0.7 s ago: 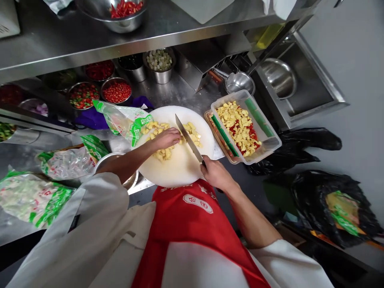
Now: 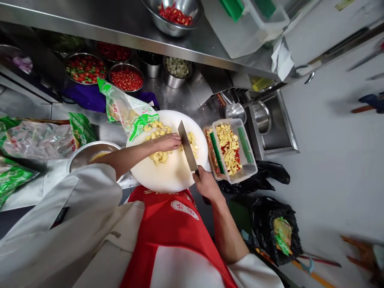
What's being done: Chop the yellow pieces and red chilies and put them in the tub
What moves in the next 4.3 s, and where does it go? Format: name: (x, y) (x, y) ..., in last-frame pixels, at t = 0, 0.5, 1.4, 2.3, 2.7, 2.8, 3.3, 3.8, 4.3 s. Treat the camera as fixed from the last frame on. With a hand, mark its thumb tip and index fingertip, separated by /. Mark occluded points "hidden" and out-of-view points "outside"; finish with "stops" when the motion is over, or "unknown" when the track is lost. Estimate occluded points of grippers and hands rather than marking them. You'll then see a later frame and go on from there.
steel cleaver with black handle: (188, 148) (185, 146) (182, 146) (181, 141) (181, 148) (180, 145) (179, 148) stops
yellow ginger piece: (181, 146) (178, 144) (177, 144) (176, 142) (175, 144) stops
right hand: (191, 172)/(190, 171) (189, 172)/(188, 172) (187, 170)/(186, 170) (186, 170)/(186, 170) (186, 173)/(186, 174) (186, 174)/(185, 174) (185, 177)/(184, 177) stops

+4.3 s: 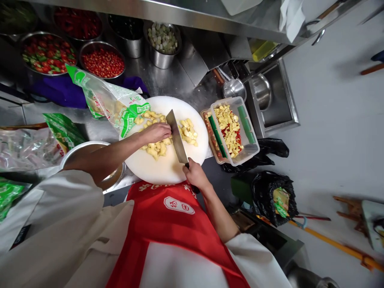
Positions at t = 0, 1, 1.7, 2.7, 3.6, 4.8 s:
steel cleaver with black handle: (177, 138) (184, 137) (184, 135) (186, 137) (185, 150) (189, 142)
yellow ginger piece: hidden hidden hidden hidden (154, 112) (176, 131)
left hand: (172, 135)/(170, 138) (177, 134)/(177, 137) (175, 135)/(174, 138) (173, 134)/(171, 138) (156, 113)/(158, 111) (175, 131)/(175, 134)
right hand: (186, 169)/(185, 168) (193, 163)/(192, 162) (191, 161)/(190, 161) (193, 163)/(191, 163) (194, 177)/(193, 181) (196, 171)/(194, 171)

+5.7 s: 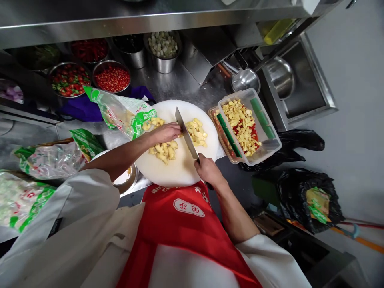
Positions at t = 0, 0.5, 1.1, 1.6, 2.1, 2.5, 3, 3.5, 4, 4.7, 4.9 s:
steel cleaver with black handle: (187, 135) (185, 135) (184, 133) (182, 132) (183, 134) (181, 130) (181, 129) (181, 130) (185, 130) (192, 119) (192, 139)
left hand: (179, 136)/(182, 139) (179, 136)/(180, 139) (179, 136)/(179, 138) (179, 136)/(178, 139) (177, 135)/(177, 138) (176, 135)/(176, 138) (176, 135)/(176, 138) (176, 135)/(176, 138) (175, 135)/(176, 138) (172, 131)/(180, 131) (160, 123)/(168, 120)
right hand: (199, 163)/(197, 163) (197, 162)/(196, 161) (195, 161)/(194, 161) (194, 160)/(193, 160) (193, 160)/(192, 161) (190, 157)/(189, 158) (190, 156)/(189, 158) (189, 155)/(188, 157) (194, 158)/(193, 160) (195, 150)/(197, 154) (204, 167)/(208, 172)

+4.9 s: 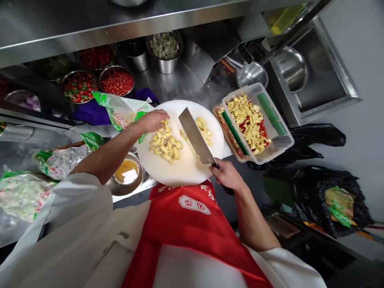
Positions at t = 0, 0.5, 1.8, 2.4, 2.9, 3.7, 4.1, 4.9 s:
steel cleaver with black handle: (196, 138) (198, 143) (198, 142) (197, 143) (192, 139) (189, 134) stops
bunch of yellow ginger pieces: (166, 123) (173, 127) (182, 136) (185, 138) (184, 139) stops
left hand: (164, 124)/(172, 121) (175, 131)/(175, 125) (184, 143)/(183, 134) (182, 144)/(186, 141) (182, 144)/(186, 142) (182, 143)/(185, 142) (182, 143)/(184, 141) (182, 144)/(184, 139)
right hand: (209, 166)/(213, 171) (207, 170)/(205, 169) (208, 172)/(206, 163) (210, 173)/(205, 164) (205, 166)/(201, 162) stops

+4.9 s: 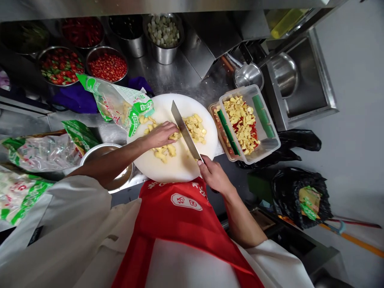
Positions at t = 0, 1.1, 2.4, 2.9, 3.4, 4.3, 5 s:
steel cleaver with black handle: (186, 132) (187, 137) (179, 129) (185, 137) (180, 123) (177, 134) (186, 134)
right hand: (199, 162)/(195, 160) (197, 162)/(194, 164) (191, 158)/(189, 159) (197, 165)/(195, 167) (190, 150)/(187, 153) (187, 160)/(187, 160) (199, 163)/(195, 162)

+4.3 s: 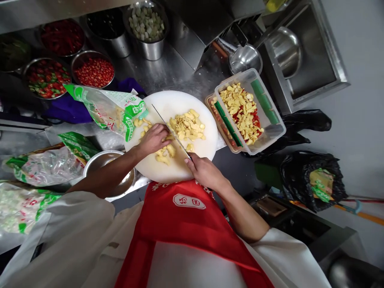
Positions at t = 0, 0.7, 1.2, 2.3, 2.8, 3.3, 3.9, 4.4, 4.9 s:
steel cleaver with black handle: (173, 134) (183, 133) (177, 132) (177, 130) (173, 121) (177, 128) (172, 122) (171, 120) (175, 124)
left hand: (171, 140)/(170, 137) (172, 137)/(172, 136) (172, 133)/(174, 135) stops
right hand: (186, 160)/(187, 159) (199, 161)/(196, 160) (191, 157)/(190, 159) (190, 154)/(189, 157) (188, 145)/(188, 152) (190, 152)/(189, 154) (189, 149)/(188, 153) (184, 142)/(185, 149) (192, 148)/(193, 156)

